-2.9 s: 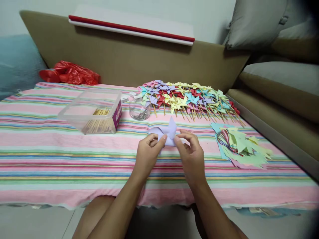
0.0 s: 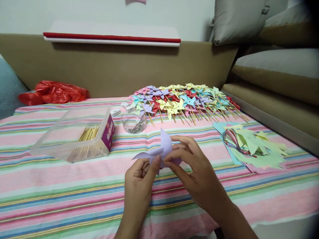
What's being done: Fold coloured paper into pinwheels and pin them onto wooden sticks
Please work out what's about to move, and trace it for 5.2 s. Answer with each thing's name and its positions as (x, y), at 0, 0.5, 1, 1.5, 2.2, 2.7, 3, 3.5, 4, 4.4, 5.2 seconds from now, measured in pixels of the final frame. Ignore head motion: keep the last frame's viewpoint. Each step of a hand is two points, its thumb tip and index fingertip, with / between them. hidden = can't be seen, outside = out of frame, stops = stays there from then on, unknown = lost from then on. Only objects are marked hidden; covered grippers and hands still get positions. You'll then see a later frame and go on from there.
purple paper pinwheel: (161, 153) (160, 154) (165, 154) (167, 159) (171, 152) (184, 141) (183, 138) (181, 141) hidden hidden hidden
wooden stick: hidden hidden hidden hidden hidden hidden hidden (52, 103) (169, 164) (177, 218) (180, 216)
left hand: (161, 157)/(161, 161) (162, 158)/(163, 163) (162, 161)/(163, 152) (162, 162)/(163, 159) (151, 163)/(151, 158) (92, 135)/(87, 135) (95, 144)/(91, 143) (54, 98)/(68, 111) (163, 170)/(171, 177) (176, 215)/(171, 212) (165, 225)/(167, 221)
right hand: (169, 160)/(165, 164) (169, 159)/(165, 162) (168, 158)/(173, 152) (167, 158)/(167, 159) (176, 151)/(175, 146) (185, 147)/(185, 142) (185, 147)/(186, 137) (185, 144)/(183, 139) (212, 169)/(197, 161) unknown

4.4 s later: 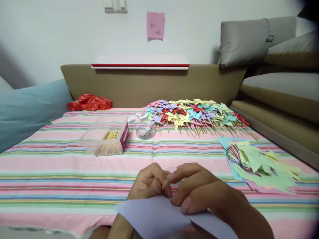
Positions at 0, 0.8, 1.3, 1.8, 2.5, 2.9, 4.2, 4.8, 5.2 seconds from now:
purple paper pinwheel: (167, 218) (165, 215) (175, 188) (176, 166) (149, 144) (146, 142) (196, 100) stops
light green pinwheel paper: (256, 159) (256, 159) (256, 159) (256, 159) (256, 159) (256, 159) (256, 159) (256, 159) (262, 157)
wooden stick: (164, 188) (167, 189) hidden hidden (152, 171) (154, 161) hidden hidden hidden
left hand: (162, 179)/(163, 189) (156, 186)/(160, 195) (164, 183)/(165, 193) (166, 172)/(165, 185) (153, 154)/(154, 156) (149, 151)/(153, 151) (164, 151)/(170, 160) (168, 153)/(173, 161) (168, 153)/(172, 161)
right hand: (182, 220)/(185, 216) (181, 212)/(189, 216) (187, 186)/(185, 187) (177, 166)/(181, 165) (156, 169)/(158, 182) (159, 163)/(159, 176) (242, 151)/(241, 140) (251, 166)/(247, 153) (290, 159)/(276, 150)

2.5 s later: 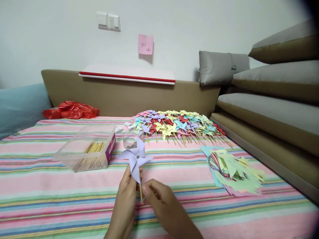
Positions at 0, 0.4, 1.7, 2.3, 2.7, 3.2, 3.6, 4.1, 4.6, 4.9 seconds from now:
purple paper pinwheel: (137, 157) (135, 155) (183, 113) stops
light green pinwheel paper: (231, 165) (231, 165) (231, 165) (231, 165) (238, 165) (166, 161) (156, 165) (148, 165) (155, 166) (155, 167)
wooden stick: (140, 186) (142, 175) hidden hidden hidden hidden hidden hidden hidden hidden
left hand: (141, 168)/(142, 169) (137, 164)/(142, 164) (152, 164)/(159, 173) (156, 166)/(161, 174) (156, 166)/(160, 174) (156, 166)/(161, 161) (155, 164)/(155, 159) (148, 170)/(152, 166) (155, 176)/(158, 169) (157, 177)/(160, 174)
right hand: (144, 184)/(145, 198) (147, 177)/(147, 192) (222, 159)/(221, 150) (230, 174)/(226, 162) (256, 166)/(246, 158) (175, 156)/(171, 151) (169, 166)/(168, 158) (160, 184)/(157, 176) (162, 175)/(163, 177) (161, 176)/(162, 177)

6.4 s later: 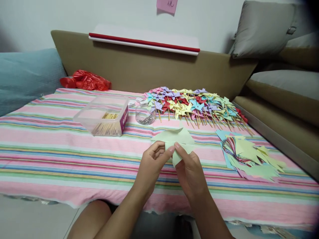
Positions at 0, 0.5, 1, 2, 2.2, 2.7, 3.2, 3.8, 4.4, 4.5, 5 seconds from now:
light green pinwheel paper: (174, 142) (172, 143) (159, 137) (169, 140) (169, 139) (171, 146) (172, 149) (176, 141) (161, 138) (161, 139) (169, 140)
left hand: (174, 147)/(171, 150) (172, 145)/(170, 151) (159, 138)/(159, 144) (170, 145)/(168, 150) (171, 147)/(168, 150) (172, 150)/(165, 152) (173, 152)/(167, 145) (176, 146)/(174, 148) (159, 137)/(158, 140) (160, 137)/(159, 140) (168, 143)/(163, 150)
right hand: (175, 144)/(172, 139) (175, 144)/(171, 143) (166, 157)/(162, 153) (174, 147)/(174, 148) (174, 146)/(174, 149) (174, 148)/(171, 144) (173, 150)/(169, 146) (177, 143)/(175, 140) (171, 153)/(166, 145) (168, 154)/(164, 150) (174, 145)/(174, 146)

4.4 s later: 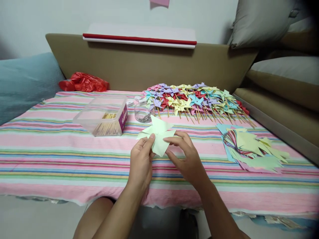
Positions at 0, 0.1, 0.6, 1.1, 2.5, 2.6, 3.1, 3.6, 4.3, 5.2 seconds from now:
light green pinwheel paper: (159, 135) (159, 135) (167, 137) (167, 137) (175, 137) (182, 136) (173, 139) (155, 134) (164, 136) (167, 138)
left hand: (157, 133)/(157, 136) (157, 134)/(157, 137) (166, 139)/(162, 146) (167, 140)/(164, 145) (169, 143)/(164, 139) (172, 145)/(166, 137) (171, 140)/(169, 146) (153, 132)/(153, 138) (166, 138)/(160, 149) (168, 141)/(160, 152)
right hand: (170, 149)/(165, 141) (167, 150)/(163, 147) (173, 141)/(173, 142) (170, 142)/(170, 144) (175, 139)/(173, 136) (179, 136)/(177, 133) (170, 140)/(171, 139) (163, 149)/(166, 137) (169, 143)/(169, 143) (168, 143)/(170, 146)

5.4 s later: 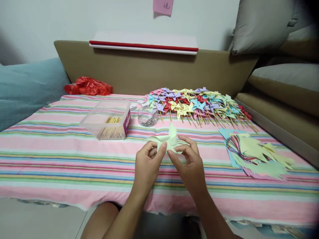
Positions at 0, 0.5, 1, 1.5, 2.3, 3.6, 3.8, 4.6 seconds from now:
light green pinwheel paper: (168, 141) (146, 138) (62, 138) (73, 137) (78, 133) (166, 137) (166, 138) (170, 141)
left hand: (169, 143)/(162, 155) (138, 140)/(139, 148) (57, 140)/(61, 141) (65, 140)/(70, 142) (76, 132)/(83, 131) (164, 143)/(161, 150) (165, 142)/(162, 151) (168, 145)/(166, 155)
right hand: (170, 152)/(173, 153) (170, 139)/(171, 136) (140, 121)/(142, 122) (144, 124)/(147, 123) (186, 143)/(185, 146) (173, 147)/(172, 148) stops

